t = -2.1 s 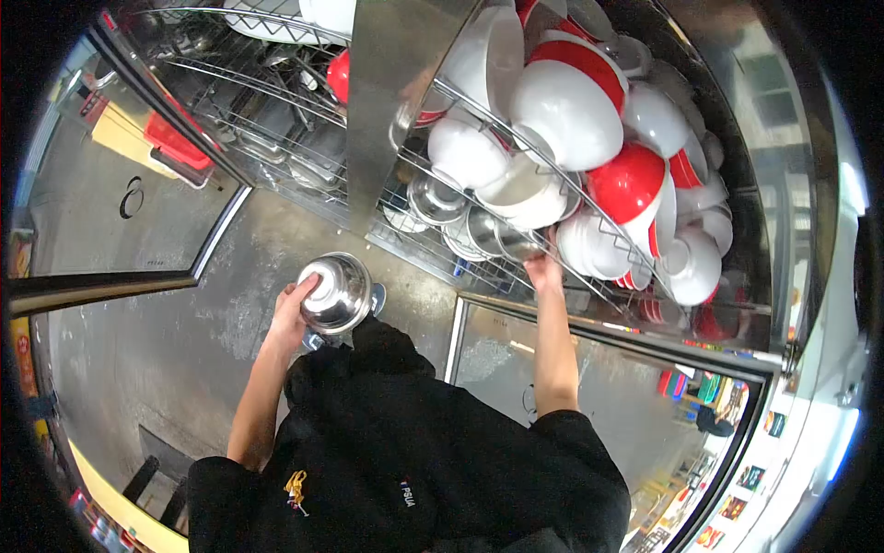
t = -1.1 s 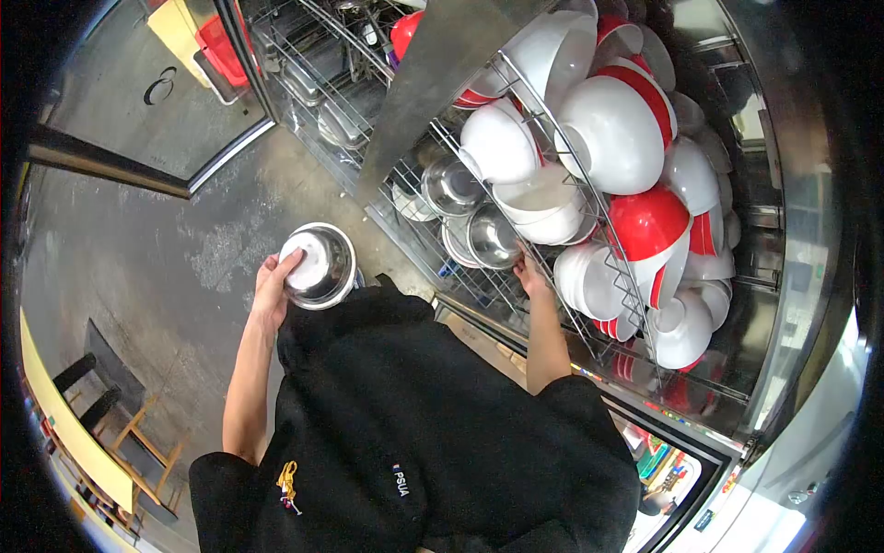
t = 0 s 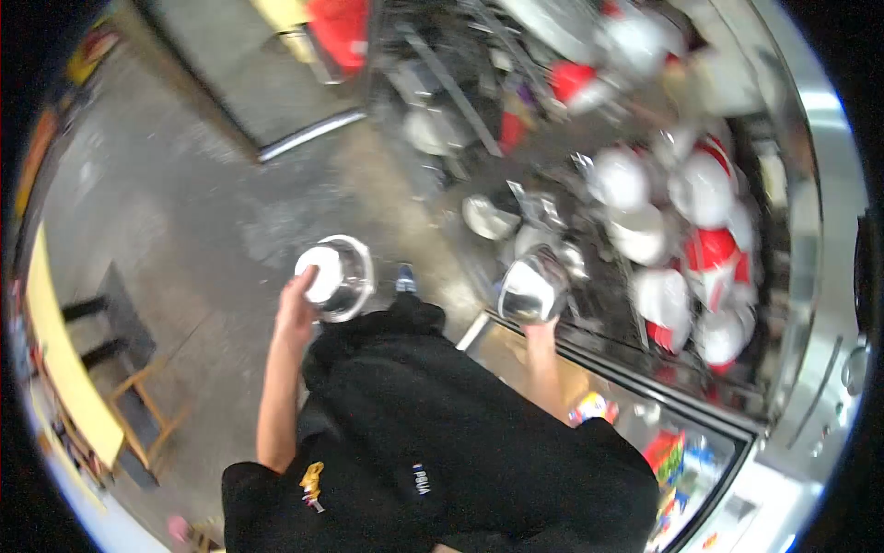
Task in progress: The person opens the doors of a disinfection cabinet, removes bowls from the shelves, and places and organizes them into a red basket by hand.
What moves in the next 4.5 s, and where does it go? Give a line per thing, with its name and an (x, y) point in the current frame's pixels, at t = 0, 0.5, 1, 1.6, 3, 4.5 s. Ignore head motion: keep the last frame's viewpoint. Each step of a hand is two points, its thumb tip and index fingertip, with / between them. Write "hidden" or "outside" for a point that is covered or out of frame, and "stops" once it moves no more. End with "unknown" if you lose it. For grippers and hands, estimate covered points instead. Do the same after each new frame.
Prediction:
stack of steel bowls: (336, 278) (97, 345) (43, 205) hidden outside outside
steel bowl: (533, 288) (280, 229) (145, 177) (151, 100) (340, 45) (355, 35)
left hand: (310, 268)/(317, 267) (136, 335)/(144, 315) (76, 235)/(87, 219) (100, 81)/(116, 75) outside (240, 3)/(230, 10)
right hand: (558, 281)/(540, 268) (275, 202)/(258, 204) (145, 140)/(139, 153) (165, 66)/(161, 75) (366, 42)/(360, 49) (401, 11)/(393, 27)

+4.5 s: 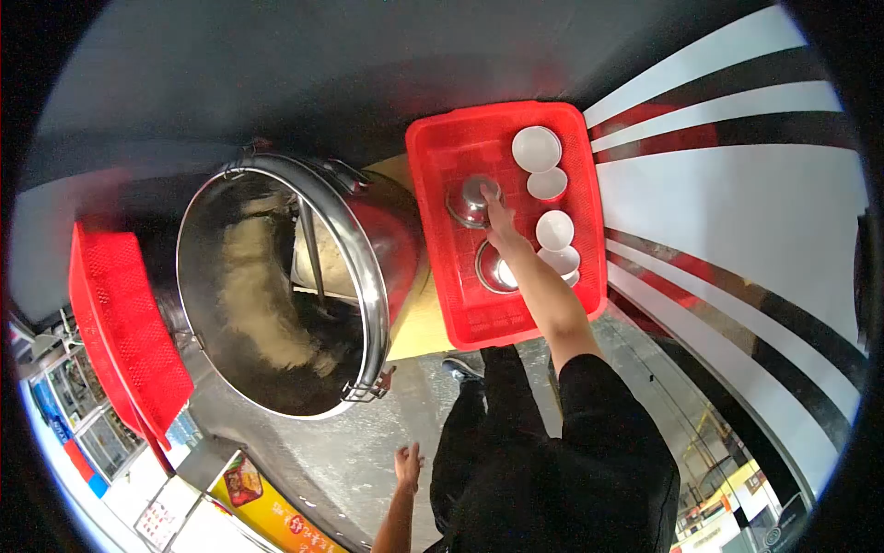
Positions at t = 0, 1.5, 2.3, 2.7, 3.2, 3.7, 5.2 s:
stack of steel bowls: (475, 202) hidden (684, 432) hidden hidden hidden hidden
left hand: (415, 444)/(411, 446) (512, 476)/(511, 474) (677, 449)/(676, 446) (791, 423)/(791, 415) unknown
right hand: (485, 187)/(494, 200) (572, 516)/(566, 510) (703, 480)/(700, 474) (746, 433)/(741, 429) (786, 372)/(780, 368) (834, 350)/(827, 341) (834, 394)/(834, 377)

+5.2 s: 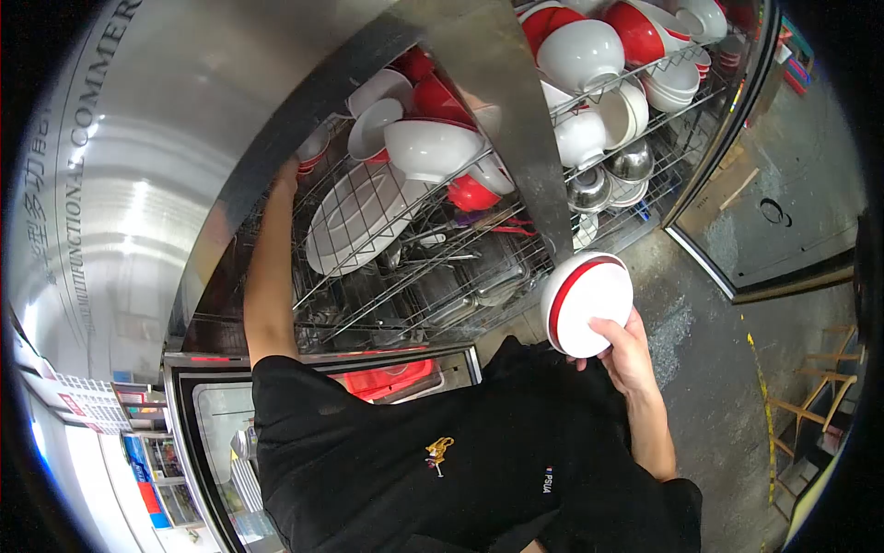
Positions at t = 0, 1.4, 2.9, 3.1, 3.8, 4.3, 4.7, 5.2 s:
stack of red-striped white bowls: (587, 304) (409, 346) (514, 333) (547, 325) (638, 323) (627, 313) (628, 314) (632, 306)
small red and white bowls: (311, 147) (393, 381) (473, 338) (501, 332) (606, 321) (596, 313) (591, 308) (582, 315)
stack of red bowls with white interiors: (374, 133) (374, 133) (374, 133) hidden hidden hidden (385, 116) (340, 168)
left hand: (275, 146)/(272, 143) (398, 369)/(375, 353) (461, 320)/(480, 311) (498, 325)/(500, 306) (348, 154)/(361, 163) (354, 117)/(345, 114) (298, 171)/(298, 163) (274, 174)/(290, 165)
right hand: (596, 319)/(593, 295) (404, 342)/(394, 318) (517, 333)/(508, 313) (557, 326)/(535, 323) (643, 336)/(620, 309) (633, 331)/(611, 303) (636, 318)/(613, 304) (636, 297)/(611, 291)

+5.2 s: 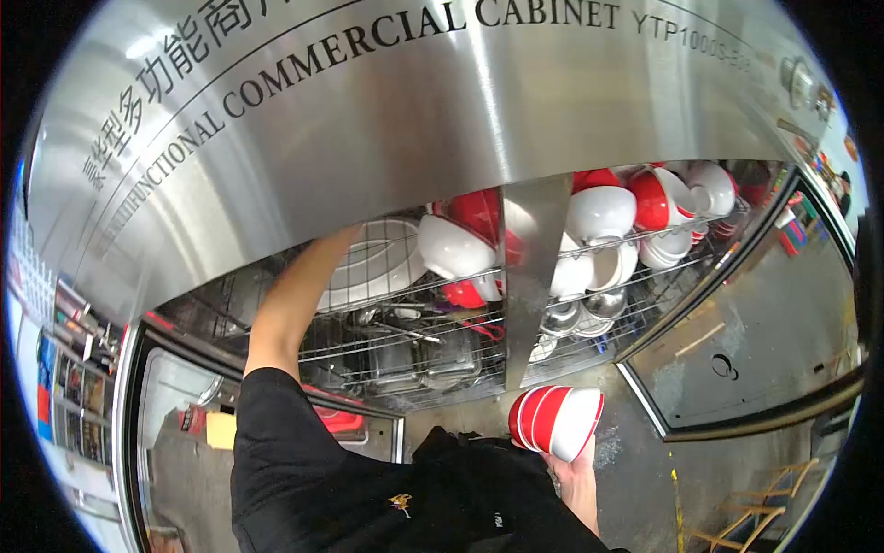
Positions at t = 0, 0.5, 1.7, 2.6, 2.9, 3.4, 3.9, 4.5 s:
stack of red-striped white bowls: (569, 422) (536, 398) outside outside (207, 538) (229, 496) (285, 381) (308, 347)
small red and white bowls: (526, 419) (500, 418) outside outside (198, 544) (217, 493) (272, 383) (299, 352)
stack of red bowls with white interiors: (368, 224) (306, 266) outside outside outside (207, 502) (227, 446) (240, 430)
left hand: (314, 201)/(328, 199) (288, 264)/(306, 262) outside outside (197, 552)/(200, 546) (192, 495)/(198, 491) (213, 431)/(223, 426) (228, 414)/(237, 413)
right hand: (575, 415)/(555, 406) (540, 392)/(520, 395) outside outside (203, 535)/(199, 534) (225, 498)/(223, 490) (282, 382)/(281, 384) (304, 350)/(307, 353)

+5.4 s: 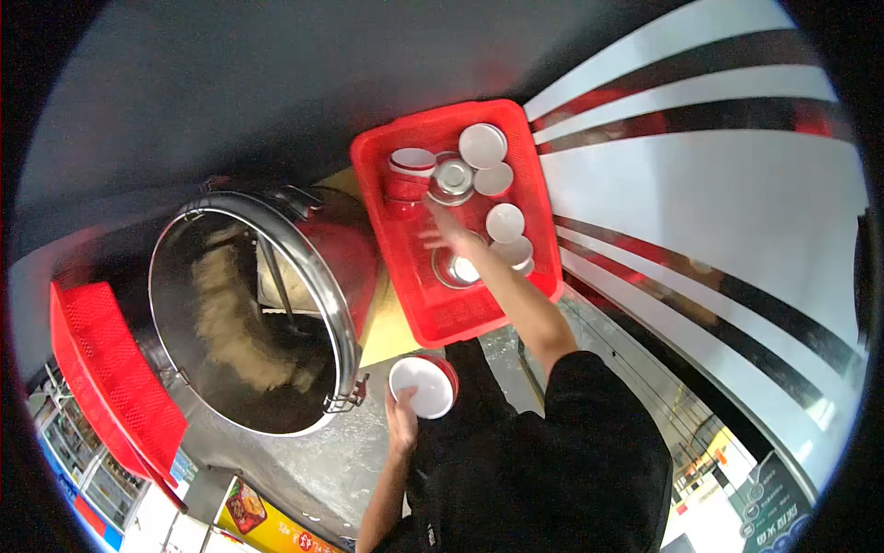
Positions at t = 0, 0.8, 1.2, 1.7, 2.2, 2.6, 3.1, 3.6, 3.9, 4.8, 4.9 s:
stack of red bowls with white interiors: (423, 386) (481, 233) (462, 215) (455, 221) (462, 241) (462, 241) hidden hidden hidden hidden hidden
left hand: (408, 391)/(409, 378) (425, 374)/(405, 363) (389, 440)/(390, 439) (389, 453)/(389, 453) (381, 438)/(383, 436) outside outside outside outside/(669, 547) (771, 443)/(772, 441) (788, 418)/(791, 416)
right hand: (432, 200)/(429, 206) (496, 231)/(490, 209) (465, 208)/(469, 194) (457, 220)/(469, 210) (517, 405)/(520, 398) (528, 539)/(510, 533) outside outside (674, 545)/(683, 543) (772, 438)/(776, 438) (779, 422)/(782, 421)

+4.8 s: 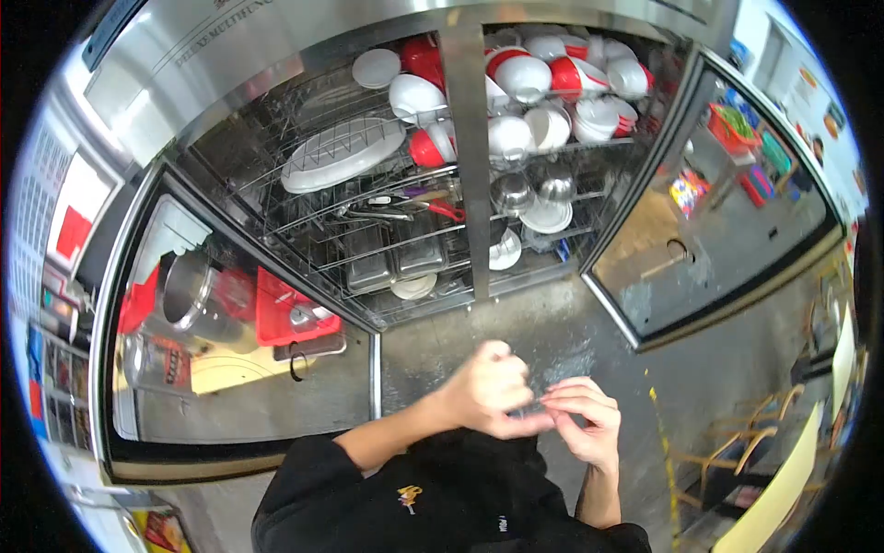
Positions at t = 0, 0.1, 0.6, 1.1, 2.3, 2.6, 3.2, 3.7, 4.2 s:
large white bowls with red band: (417, 98) (417, 98) (417, 98) (418, 98) (381, 145) (420, 169) (491, 232) (453, 203) (444, 204)
red bowl with white interior: (376, 68) (376, 68) (376, 68) (376, 68) (376, 68) (376, 68) (358, 86) (343, 103) (389, 201)
left hand: (540, 420)/(513, 402) (494, 318)/(483, 303) (358, 121)/(348, 110) (425, 93)/(403, 77) (372, 165)/(354, 124) (388, 155)/(398, 97) (370, 66)/(371, 70) (325, 104)/(325, 112) (390, 202)/(398, 195)
right hand: (549, 412)/(549, 404) (547, 369)/(544, 359) (433, 270)/(432, 258) (451, 234)/(451, 234) (409, 118)/(389, 130) (432, 164)/(430, 149) (499, 226)/(500, 204) (460, 187)/(444, 167) (436, 178)/(439, 158)

